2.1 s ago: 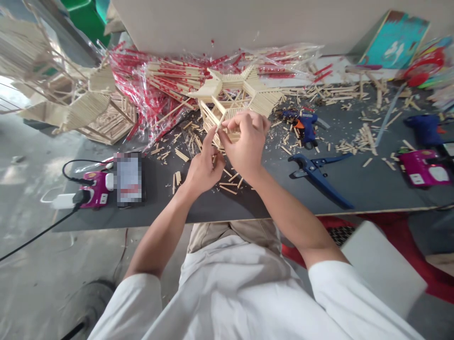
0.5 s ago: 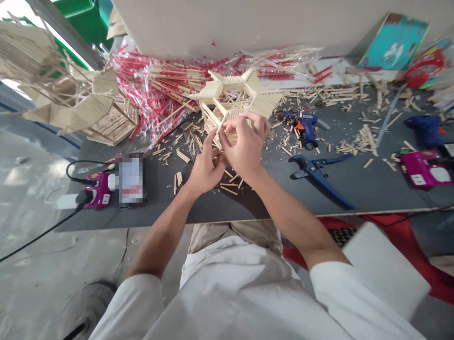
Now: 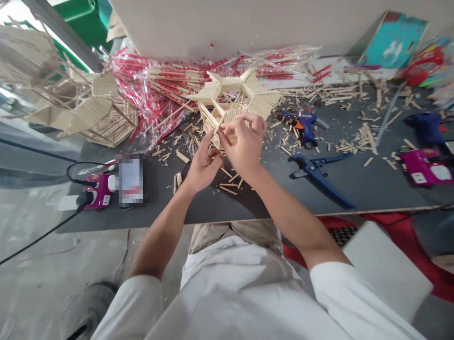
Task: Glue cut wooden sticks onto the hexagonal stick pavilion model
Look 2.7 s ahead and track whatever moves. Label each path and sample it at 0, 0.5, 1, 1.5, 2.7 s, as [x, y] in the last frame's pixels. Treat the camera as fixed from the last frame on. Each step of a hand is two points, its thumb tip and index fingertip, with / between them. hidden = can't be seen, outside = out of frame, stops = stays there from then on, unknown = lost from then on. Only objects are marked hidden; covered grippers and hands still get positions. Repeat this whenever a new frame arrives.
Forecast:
right hand: [222, 130]/[223, 133] [221, 130]/[224, 134] [221, 130]/[226, 134] [223, 128]/[228, 131] [225, 128]/[224, 124]

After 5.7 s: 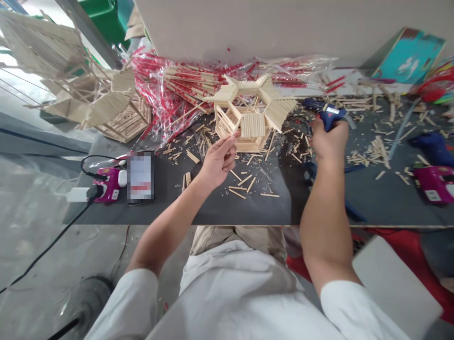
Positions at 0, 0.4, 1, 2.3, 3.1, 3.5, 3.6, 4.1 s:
blue hot glue gun: hidden [335, 101] [299, 95] [269, 94] stops
left hand: [236, 136]/[240, 134] [237, 138]/[240, 135] [239, 148]/[240, 141] [240, 161]/[246, 148] stops

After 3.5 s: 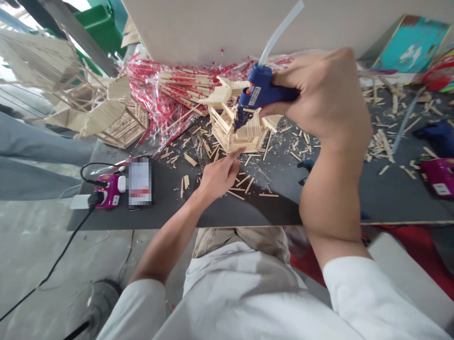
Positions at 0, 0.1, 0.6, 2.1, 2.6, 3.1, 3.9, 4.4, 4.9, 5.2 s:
blue hot glue gun: [260, 93] [260, 93] [260, 93] [264, 90] [286, 71] [267, 90] [266, 90] [267, 90] [268, 87] [270, 84]
left hand: [236, 162]/[242, 149] [236, 162]/[242, 149] [236, 163]/[242, 147] [237, 163]/[237, 140] [236, 163]/[240, 144] [245, 169]/[252, 163] stops
right hand: [259, 110]/[260, 100] [259, 110]/[259, 101] [259, 109]/[259, 100] [259, 111]/[265, 101] [265, 105]/[279, 71] [269, 111]/[277, 105] [269, 111]/[273, 104] [274, 109]/[274, 105] [277, 107]/[282, 102] [278, 105]/[275, 98]

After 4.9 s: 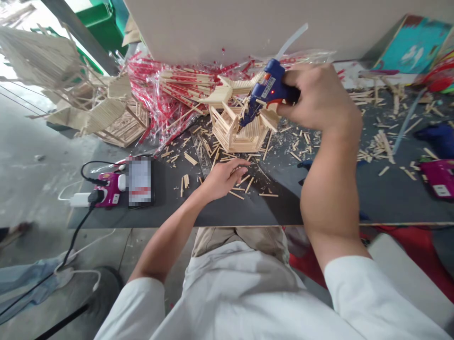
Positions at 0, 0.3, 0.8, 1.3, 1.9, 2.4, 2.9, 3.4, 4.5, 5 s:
blue hot glue gun: [269, 87] [271, 84] [272, 82] [274, 80] [276, 78] [280, 77] [329, 63] [322, 118] [321, 125] [321, 125]
left hand: [245, 169]/[250, 165] [245, 169]/[250, 166] [245, 169]/[249, 166] [245, 169]/[249, 166] [245, 168]/[250, 166] [239, 163]/[245, 160] [244, 163]/[237, 164] [243, 163]/[238, 161] [239, 157]/[238, 161] [234, 152]/[233, 160]
right hand: [277, 106]/[283, 102] [278, 105]/[276, 98] [279, 104]/[274, 96] [279, 100]/[270, 89] [279, 97]/[265, 80] [278, 99]/[271, 80] [301, 91]/[313, 85] [314, 128]/[320, 131] [241, 162]/[233, 154] [242, 159]/[234, 153]

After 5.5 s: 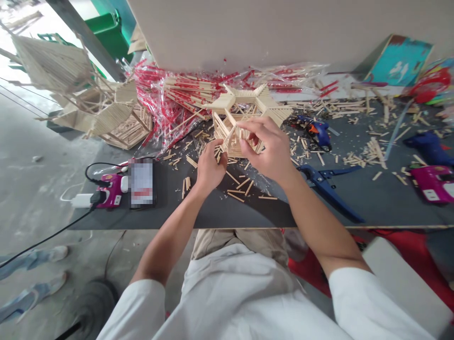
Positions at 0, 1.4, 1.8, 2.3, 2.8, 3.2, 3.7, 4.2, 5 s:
short cut wooden stick: [230, 135] [232, 147] [231, 144] [232, 137] [233, 138] [232, 136] [233, 134] stops
left hand: [223, 155]/[224, 142] [234, 156]/[231, 157] [232, 153]/[230, 160] [230, 150]/[229, 159] [229, 149]/[228, 155] [228, 146]/[223, 138] [231, 147]/[228, 135] [230, 147]/[233, 139] [230, 148]/[235, 140]
right hand: [245, 140]/[237, 127] [240, 158]/[236, 140] [240, 155]/[235, 141] [240, 142]/[237, 128] [239, 143]/[237, 127] [239, 143]/[235, 129] [238, 144]/[236, 128] [239, 144]/[231, 131] [241, 144]/[236, 127]

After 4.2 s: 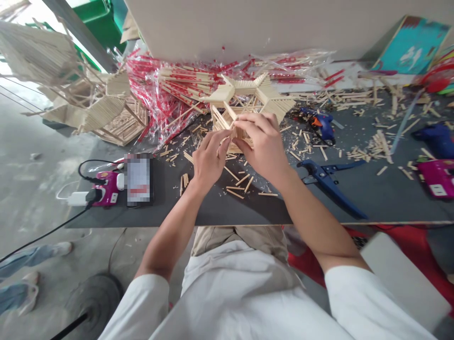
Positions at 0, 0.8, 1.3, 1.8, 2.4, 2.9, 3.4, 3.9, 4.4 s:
left hand: [228, 141]/[232, 133] [228, 143]/[233, 134] [222, 136]/[222, 128] [232, 140]/[227, 131] [231, 139]/[228, 131] [233, 139]/[228, 130] [232, 144]/[226, 133] [227, 125]/[224, 138] [237, 127]/[225, 134]
right hand: [238, 138]/[229, 124] [240, 139]/[234, 120] [240, 139]/[230, 126] [241, 142]/[231, 131] [242, 143]/[231, 130] [243, 142]/[236, 122] [265, 131]/[259, 120] [311, 111]/[297, 109] [290, 115]/[287, 120]

